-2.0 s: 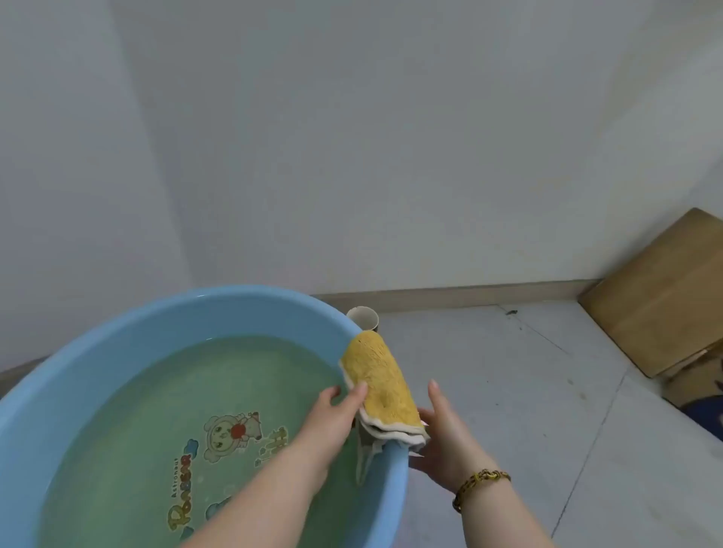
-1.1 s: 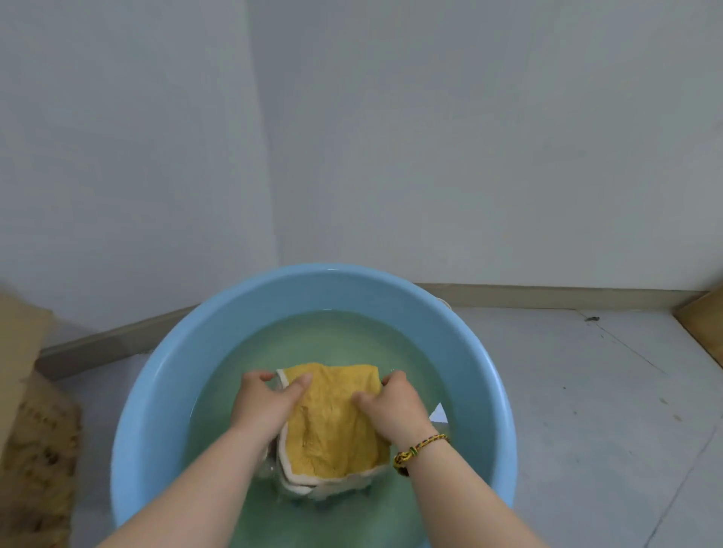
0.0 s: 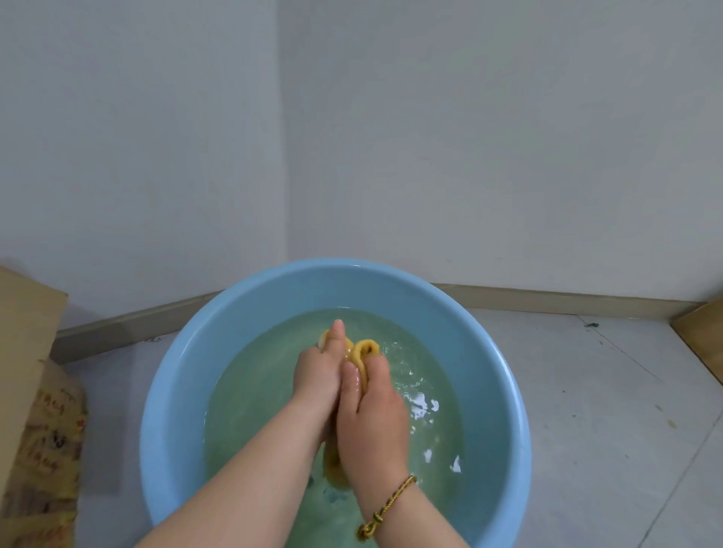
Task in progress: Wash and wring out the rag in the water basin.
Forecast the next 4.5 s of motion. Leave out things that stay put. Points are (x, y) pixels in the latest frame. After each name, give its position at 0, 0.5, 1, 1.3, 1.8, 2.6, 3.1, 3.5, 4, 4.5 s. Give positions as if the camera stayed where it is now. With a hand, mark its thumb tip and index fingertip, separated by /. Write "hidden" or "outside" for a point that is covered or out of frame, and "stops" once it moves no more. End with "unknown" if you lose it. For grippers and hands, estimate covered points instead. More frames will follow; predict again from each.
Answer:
yellow rag with white trim: (348, 384) (363, 331) (373, 366) (384, 433) (395, 394) (372, 362) (360, 393) (367, 415) (374, 430) (385, 404)
left hand: (338, 315)/(347, 355) (384, 312)/(387, 328) (337, 286)/(370, 339) (421, 414)/(454, 417) (378, 383)/(383, 363) (375, 315)/(372, 319) (359, 323)/(353, 353) (411, 393)/(385, 344) (353, 419)/(368, 406) (376, 391)/(385, 374)
right hand: (346, 357)/(347, 362) (365, 361)/(357, 359) (358, 385)/(376, 319) (409, 344)/(394, 340) (401, 410)/(401, 408) (398, 366)/(395, 373) (352, 423)/(370, 424) (414, 390)/(400, 397) (410, 463)/(383, 447) (383, 409)/(399, 421)

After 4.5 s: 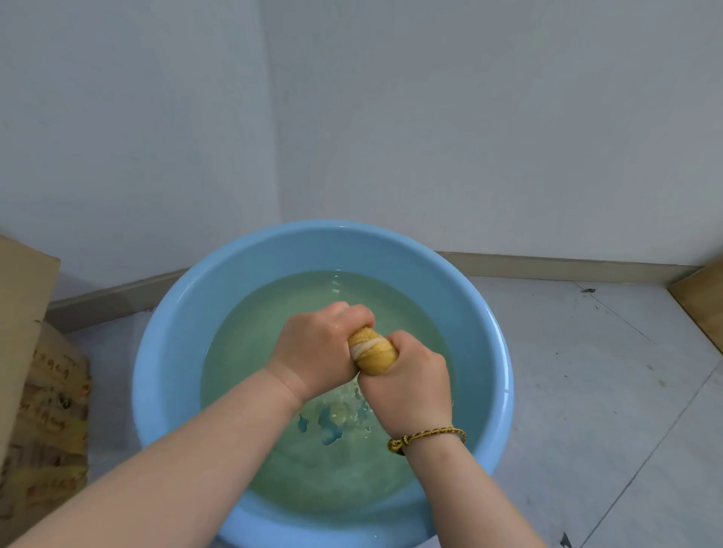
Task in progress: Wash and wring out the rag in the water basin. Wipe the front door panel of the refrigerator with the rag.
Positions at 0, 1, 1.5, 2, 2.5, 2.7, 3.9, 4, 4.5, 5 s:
yellow rag with white trim: (371, 351) (416, 292) outside hidden hidden hidden hidden hidden hidden hidden
left hand: (362, 339)/(371, 323) (409, 283)/(397, 264) outside unknown
right hand: (370, 357)/(384, 366) (409, 282)/(408, 282) outside unknown

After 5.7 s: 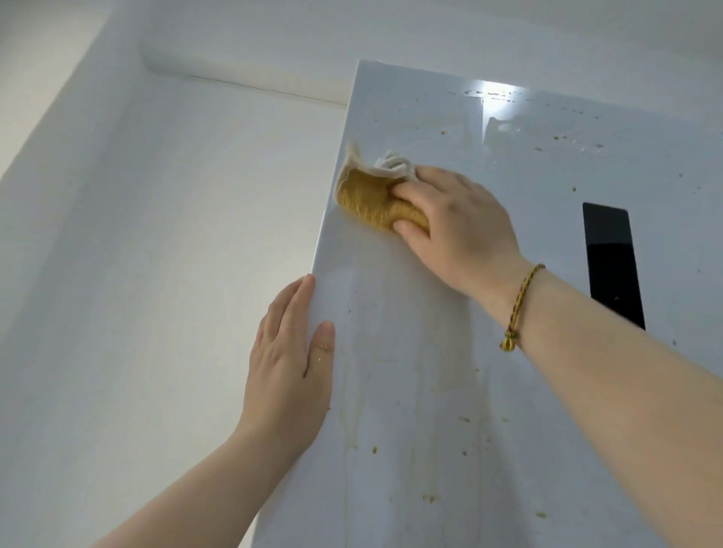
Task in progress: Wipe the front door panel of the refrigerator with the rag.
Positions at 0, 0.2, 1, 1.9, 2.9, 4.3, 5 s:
yellow rag with white trim: (378, 195) (426, 124) (362, 110) (462, 69) (473, 80) (479, 165) (563, 103)
left hand: (325, 323)/(308, 262) (326, 315)/(307, 263) (341, 341)/(316, 278) (347, 356)/(319, 281) (344, 342)/(313, 265) (565, 297)/(468, 208) (568, 295)/(463, 210)
right hand: (395, 207)/(388, 170) (440, 139)/(439, 112) (385, 128)/(367, 96) (482, 96)/(481, 70) (481, 114)/(476, 84) (505, 167)/(476, 134) (580, 128)/(567, 101)

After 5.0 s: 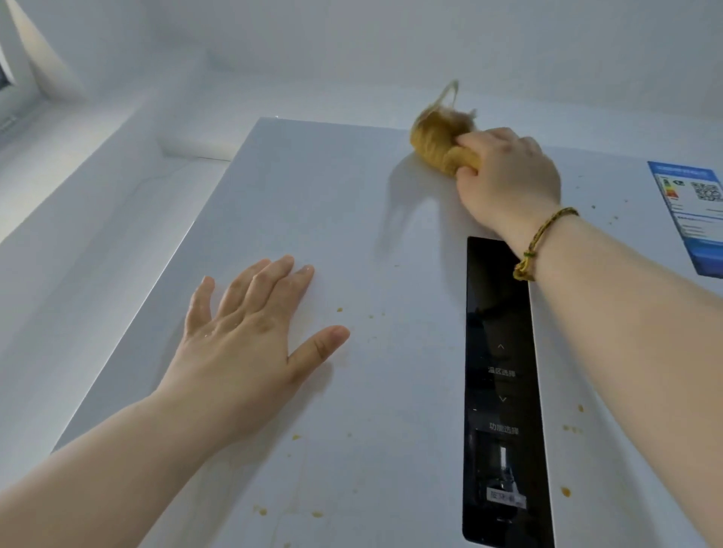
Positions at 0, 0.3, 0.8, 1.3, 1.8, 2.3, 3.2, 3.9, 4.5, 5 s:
yellow rag with white trim: (444, 139) (399, 199) (458, 204) (493, 238) (519, 242) (575, 234) (706, 193) outside outside outside
left hand: (337, 327)/(311, 243) (344, 326)/(313, 242) (336, 329)/(313, 243) (341, 329)/(313, 239) (534, 371)/(477, 320) outside/(587, 308) outside/(566, 314) outside/(557, 316) outside/(562, 313) outside/(567, 312)
right hand: (463, 161)/(453, 138) (429, 202)/(395, 173) (481, 216)/(450, 181) (513, 254)/(486, 213) (553, 258)/(517, 223) (617, 241)/(578, 207) outside/(708, 164) outside outside outside

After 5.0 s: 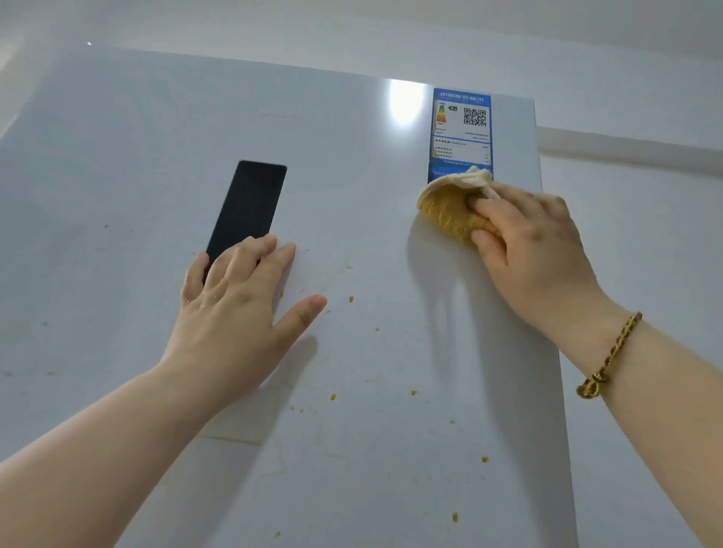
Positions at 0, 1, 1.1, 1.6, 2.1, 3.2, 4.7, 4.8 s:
yellow rag with white trim: (458, 207) (429, 259) (375, 310) (292, 310) (212, 350) (151, 273) outside outside
left hand: (327, 290)/(291, 220) (255, 293)/(275, 229) (212, 297)/(241, 234) (45, 319)/(43, 252) (20, 344)/(15, 264) (21, 336)/(4, 263) outside outside
right hand: (469, 227)/(464, 205) (435, 291)/(448, 259) (386, 342)/(386, 298) (310, 335)/(310, 288) (228, 370)/(229, 330) (183, 306)/(169, 248) outside outside

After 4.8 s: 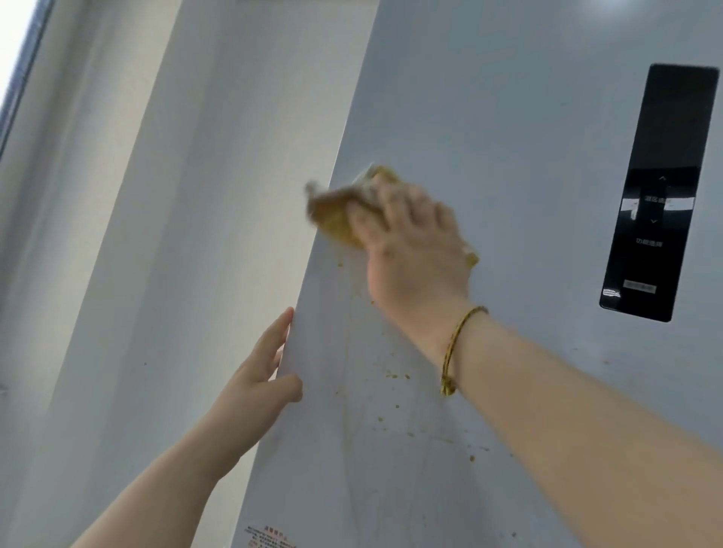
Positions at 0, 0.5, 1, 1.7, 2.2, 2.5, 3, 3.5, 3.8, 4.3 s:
yellow rag with white trim: (356, 210) (341, 281) (363, 329) (481, 279) (595, 320) (585, 452) (702, 434) outside outside outside
left hand: (293, 397)/(299, 301) (277, 417)/(305, 326) (314, 437)/(305, 324) (314, 401)/(299, 328) (431, 419)/(415, 364) (477, 413)/(436, 358) (636, 455)/(549, 374) (698, 482)/(591, 394) (697, 481)/(591, 394) (691, 487)/(590, 395)
right hand: (378, 246)/(359, 218) (368, 301)/(338, 270) (391, 348)/(359, 313) (511, 308)/(479, 270) (621, 353)/(597, 305) (631, 455)/(569, 429) outside/(696, 413) outside outside outside

